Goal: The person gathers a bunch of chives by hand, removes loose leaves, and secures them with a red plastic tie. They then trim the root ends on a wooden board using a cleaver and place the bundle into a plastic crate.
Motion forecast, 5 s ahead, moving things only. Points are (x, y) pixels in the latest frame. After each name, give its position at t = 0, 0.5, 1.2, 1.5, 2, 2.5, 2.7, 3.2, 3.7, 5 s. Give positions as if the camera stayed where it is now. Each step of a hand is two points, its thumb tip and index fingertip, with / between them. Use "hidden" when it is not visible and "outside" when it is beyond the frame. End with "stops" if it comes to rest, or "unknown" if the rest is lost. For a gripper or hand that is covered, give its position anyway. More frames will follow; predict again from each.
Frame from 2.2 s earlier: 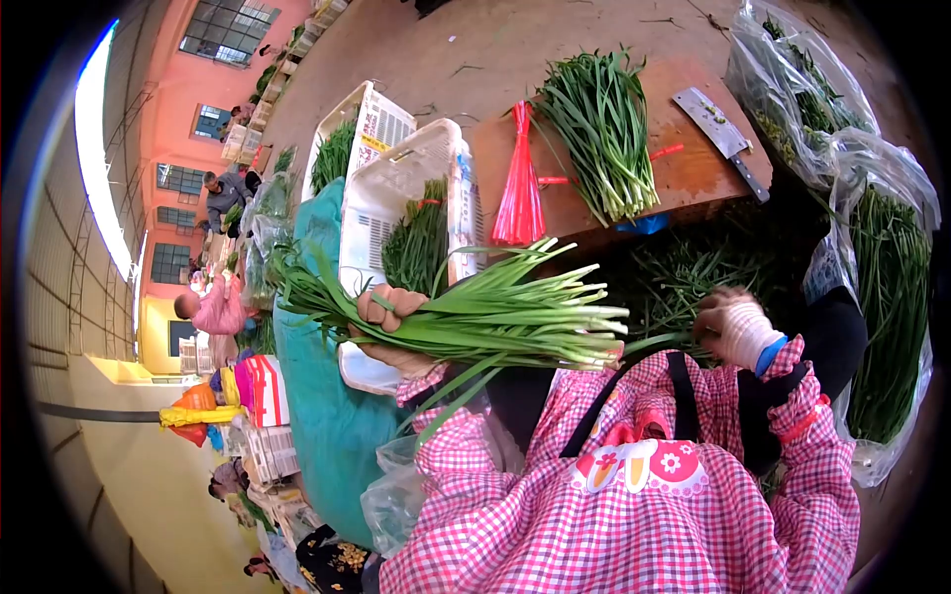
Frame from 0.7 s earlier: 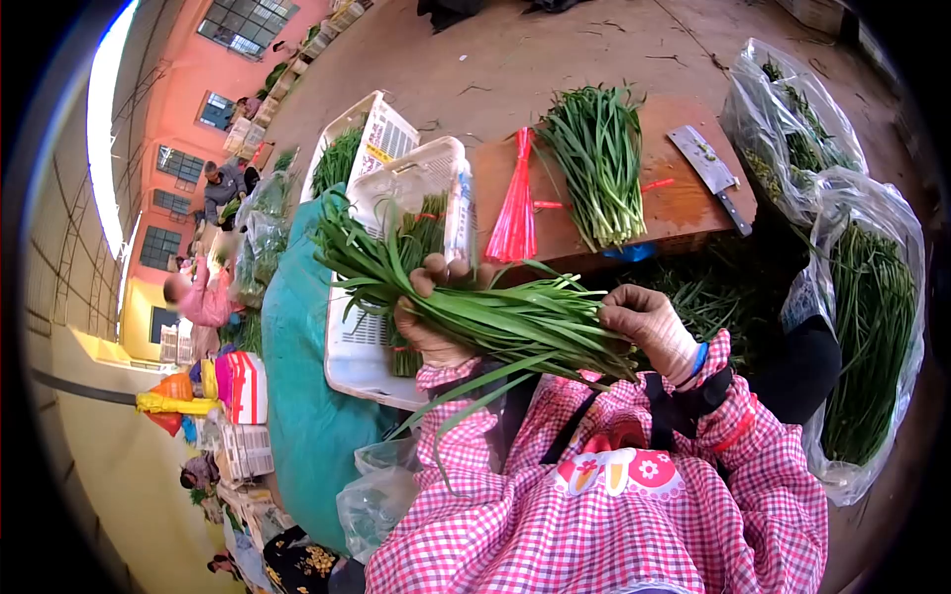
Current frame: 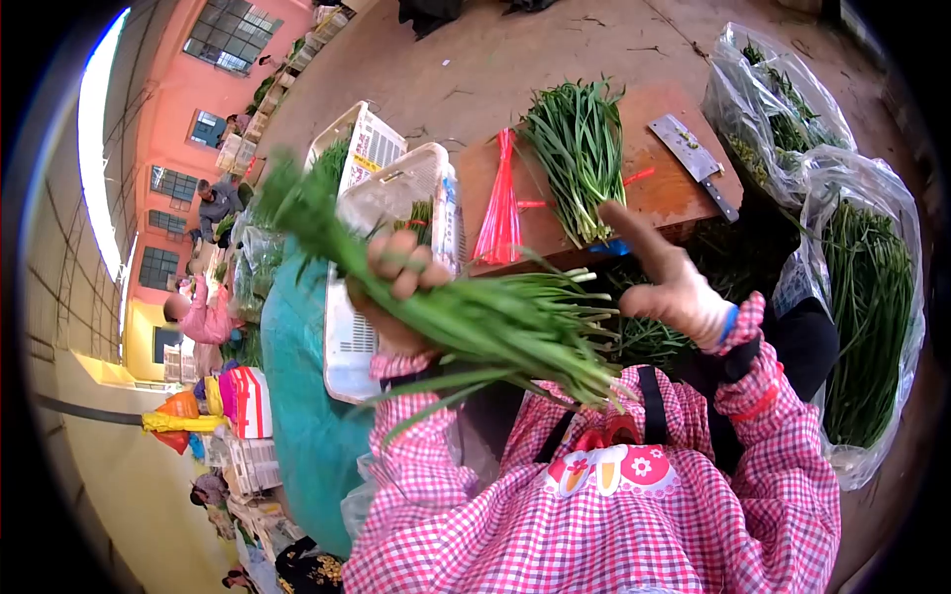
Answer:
bunch of green chives: (438, 304) (639, 214) (737, 252) (719, 231) (554, 128) (568, 150) (573, 149) (572, 143) (570, 133) (573, 146)
red plastic tie: (637, 177) (637, 177) (637, 177) (637, 177) (637, 177) (637, 177) (637, 177) (637, 177) (637, 177) (540, 186)
left hand: (359, 267)/(365, 277) (656, 88)/(672, 103) (651, 199)/(666, 179) (697, 322)/(670, 260) (553, 170)/(549, 157) (564, 175)/(558, 171) (573, 180)/(562, 182) (572, 187)/(550, 187) (588, 202)/(573, 183) (547, 187)/(552, 200)
right hand: (614, 305)/(614, 206) (669, 236)/(623, 213) (779, 257)/(722, 227) (725, 241)/(701, 228) (536, 113)/(546, 113) (567, 130)/(583, 118) (582, 182)/(580, 157) (592, 196)/(583, 169) (535, 183)/(519, 175) (541, 173)/(531, 165)

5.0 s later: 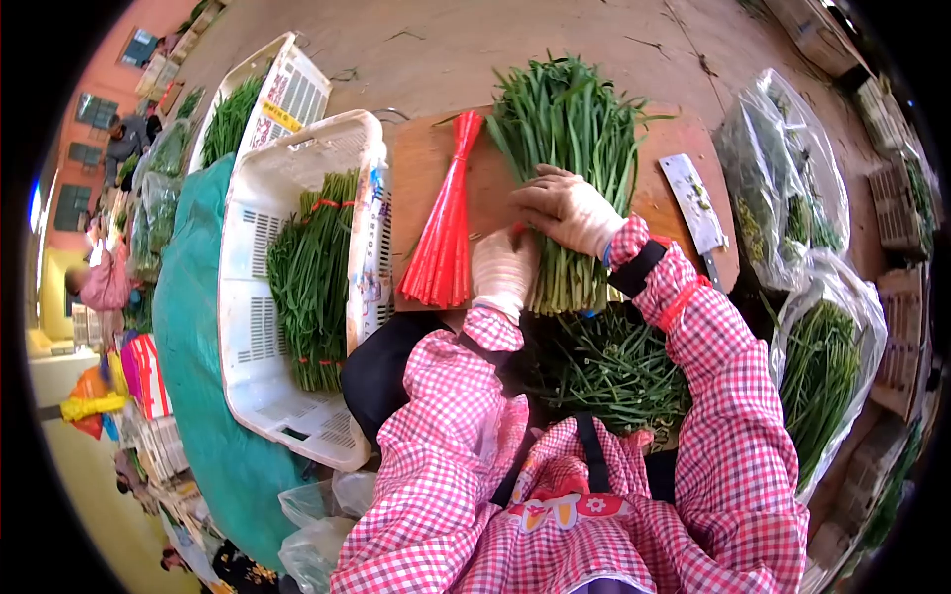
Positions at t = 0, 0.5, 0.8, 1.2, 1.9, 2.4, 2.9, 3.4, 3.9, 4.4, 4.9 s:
bunch of green chives: (569, 171) (574, 180) (574, 180) (574, 180) (562, 177) (552, 185) (602, 196) (671, 244) (675, 235) (671, 231) (652, 223)
red plastic tie: (519, 229) (641, 238) (642, 237) (642, 238) (559, 256) (559, 260) (560, 264) (561, 268) (569, 244) (568, 244) (563, 260)
left hand: (526, 228)/(524, 241) (518, 226)/(512, 237) (510, 230)/(506, 243) (504, 233)/(504, 240) (490, 219)/(485, 226) (447, 227)/(444, 233) (482, 244)/(479, 243) (557, 214)/(550, 218) (552, 212)/(543, 214) (545, 212)/(541, 213) (545, 237)/(542, 231)
right hand: (528, 216)/(515, 200) (559, 387)/(541, 365) (590, 379)/(579, 364) (652, 256)/(656, 233) (574, 264)/(572, 253) (514, 286)/(511, 274) (526, 314)/(526, 307) (564, 257)/(564, 247) (572, 214)/(582, 211) (565, 215)/(571, 208) (551, 226)/(557, 216)

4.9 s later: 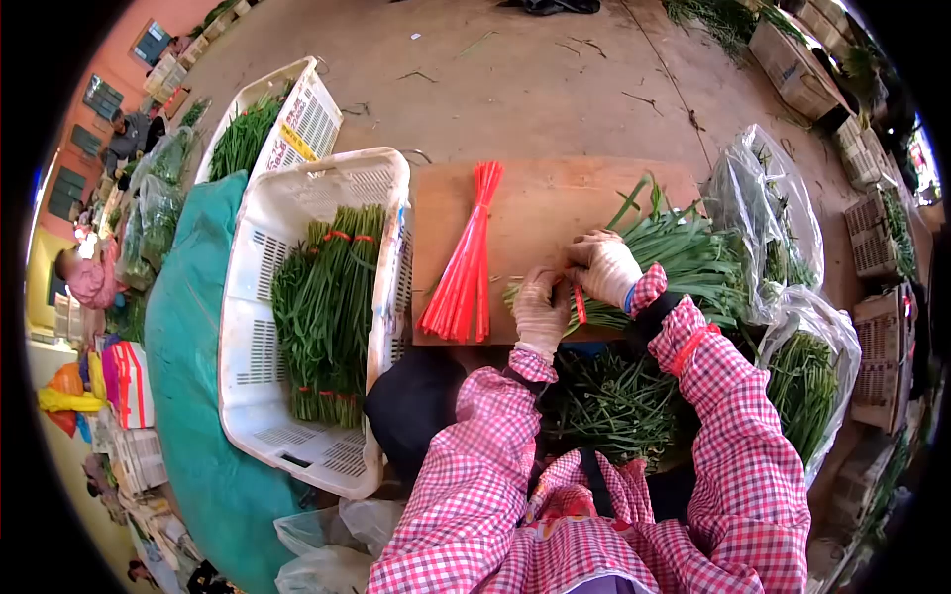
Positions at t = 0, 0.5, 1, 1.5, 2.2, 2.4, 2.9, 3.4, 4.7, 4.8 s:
bunch of green chives: (654, 270) (620, 297) (667, 303) (669, 315) (655, 286) (660, 283) (667, 279) (669, 281) (648, 280) (642, 277)
red plastic tie: (580, 301) hidden hidden hidden (583, 313) (586, 312) (593, 309) (601, 305) (579, 300) (574, 302)
left hand: (563, 281)/(562, 276) (578, 289)/(579, 282) (629, 309)/(629, 302) (623, 312)/(621, 303) (581, 297)/(567, 285) (549, 302)/(550, 298) (575, 287)/(566, 296) (596, 358)/(617, 344) (578, 267)/(571, 247) (583, 272)/(574, 262)
right hand: (570, 272)/(574, 263) (574, 271)/(571, 266) (568, 278)/(569, 272) (560, 295)/(565, 287) (576, 337)/(594, 326) (578, 323)/(598, 320) (595, 296)/(589, 290) (610, 267)/(603, 256) (596, 350)/(590, 349) (610, 344)/(602, 339)

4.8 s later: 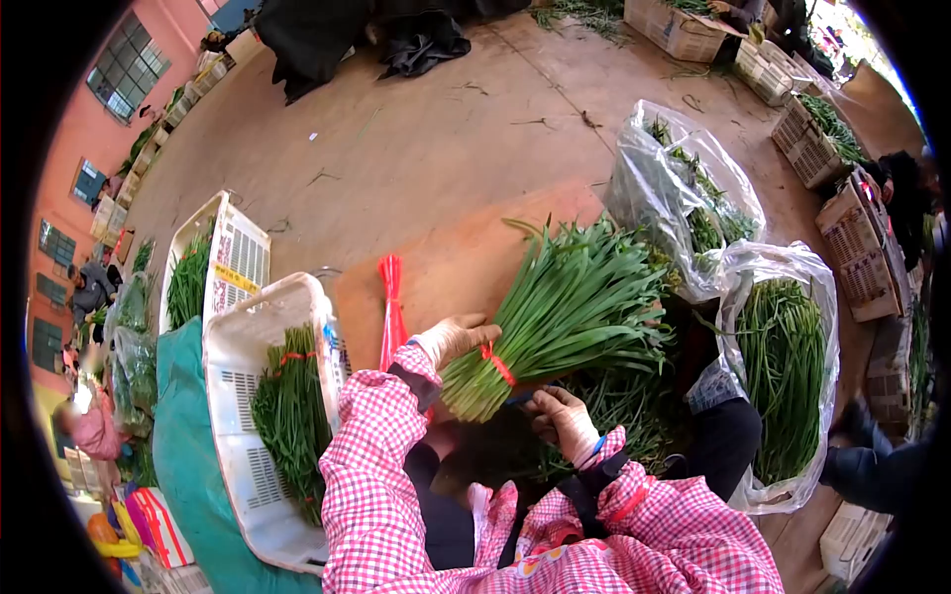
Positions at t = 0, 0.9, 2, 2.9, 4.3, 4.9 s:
bunch of green chives: (553, 315) (519, 178) (443, 350) (458, 353) (361, 364) (405, 377)
red plastic tie: (496, 362) (524, 343) (491, 333) (487, 351) (473, 390) (485, 409)
steel cleaver with dark handle: hidden hidden (615, 266) (611, 304) (591, 377) (598, 395)
left hand: (493, 332)/(487, 323) (518, 331)/(488, 273) (511, 389)/(503, 366) (509, 344)/(482, 316) (487, 391)/(481, 349) (489, 396)/(486, 337)
right hand: (538, 392)/(534, 387) (547, 310)/(551, 264) (608, 294)/(609, 277) (618, 350)/(613, 332) (590, 434)/(590, 418) (598, 449)/(594, 428)

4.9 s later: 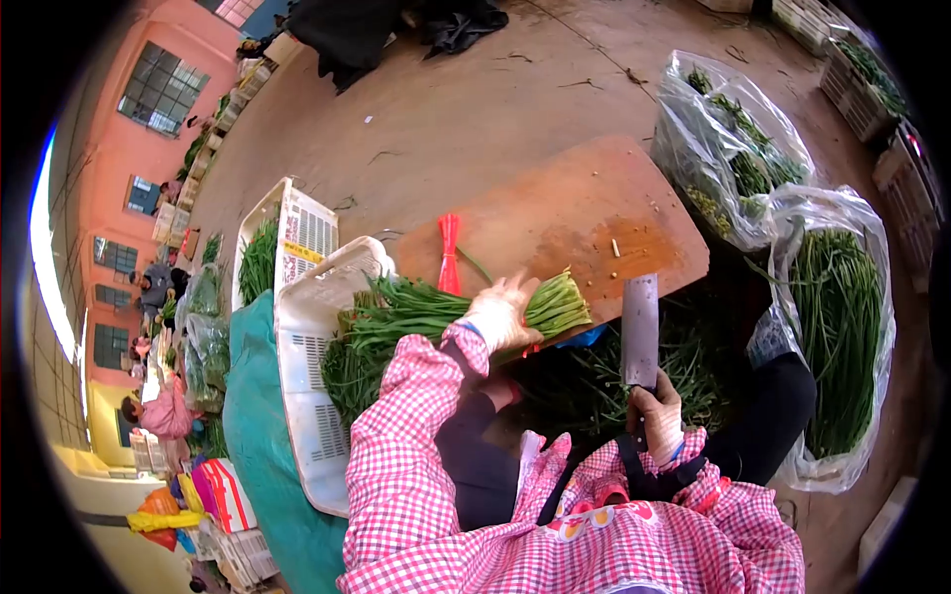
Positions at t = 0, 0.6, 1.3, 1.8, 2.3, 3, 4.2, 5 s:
bunch of green chives: (453, 315) (478, 334) (491, 310) (481, 317) (487, 309) (487, 306) (570, 512) (608, 455)
red plastic tie: (530, 347) (540, 353) hidden hidden hidden hidden (565, 494) (615, 420)
steel cleaver with dark handle: (640, 336) (608, 349) (614, 306) (579, 313) (566, 302) (557, 283) (632, 239) (632, 239)
left hand: (535, 336)/(533, 280) (558, 344)/(549, 275) (567, 321)/(553, 253) (563, 322)/(552, 279) (573, 309)/(566, 290) (560, 314)/(545, 278) (475, 517)/(407, 327) (488, 367)/(481, 349)
right hand: (639, 391)/(638, 370) (614, 404)/(616, 380) (628, 361)/(633, 331) (629, 368)/(632, 332) (616, 350)/(616, 321) (597, 319)/(598, 300) (600, 488)/(569, 395) (646, 462)/(635, 381)

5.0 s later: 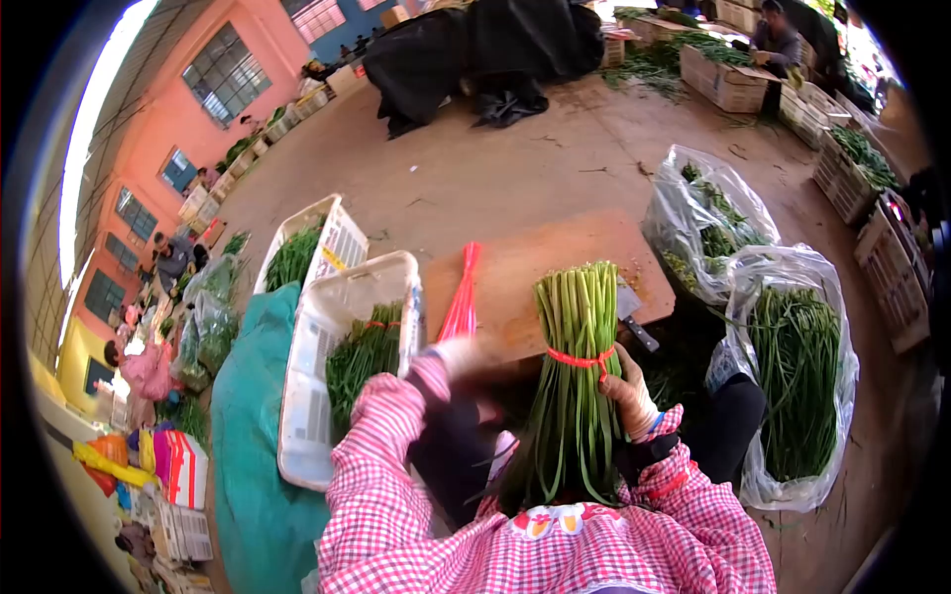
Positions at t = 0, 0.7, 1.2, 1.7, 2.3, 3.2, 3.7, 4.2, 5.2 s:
bunch of green chives: (574, 389) (578, 373) (562, 384) (556, 385) (544, 383) (546, 375) (541, 380) (560, 391) (541, 374)
red plastic tie: (580, 359) (576, 353) (554, 364) (549, 368) (534, 373) (542, 358) (543, 358) (565, 366) (527, 347)
left hand: (492, 326)/(488, 320) (545, 327)/(584, 328) (524, 337)/(562, 332) (524, 345)/(559, 337) (520, 350)/(553, 344) (503, 335)/(548, 326) (520, 347)/(550, 341) (558, 366)/(574, 360) (527, 346)/(551, 340)
right hand: (602, 384)/(597, 341) (577, 376)/(601, 337) (540, 313)/(534, 273) (543, 232)/(536, 232) (535, 304)/(530, 285) (567, 237)/(564, 247) (525, 324)/(517, 291) (545, 298)/(541, 293) (533, 337)/(511, 318)

